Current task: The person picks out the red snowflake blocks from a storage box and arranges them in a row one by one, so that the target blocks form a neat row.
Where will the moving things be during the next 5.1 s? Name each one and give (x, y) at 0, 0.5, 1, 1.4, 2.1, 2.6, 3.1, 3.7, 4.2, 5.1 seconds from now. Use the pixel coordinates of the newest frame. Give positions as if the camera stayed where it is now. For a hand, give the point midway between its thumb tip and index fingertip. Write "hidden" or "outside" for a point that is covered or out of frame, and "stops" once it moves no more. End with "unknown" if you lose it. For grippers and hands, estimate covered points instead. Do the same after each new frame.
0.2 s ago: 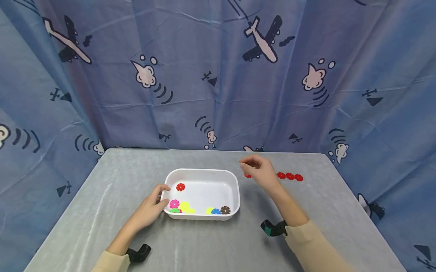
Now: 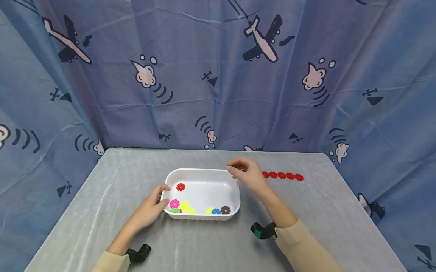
right hand: (234, 167) (213, 174) (200, 176) (192, 180) (191, 187) (190, 188) stops

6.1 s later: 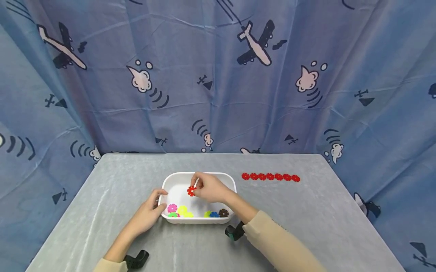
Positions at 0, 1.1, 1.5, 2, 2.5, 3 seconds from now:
red snowflake block: (191, 191) (255, 176) (276, 172) (297, 168) (304, 177) (304, 178)
right hand: (201, 190) (264, 175) (284, 170) (306, 166) (313, 174) (314, 175)

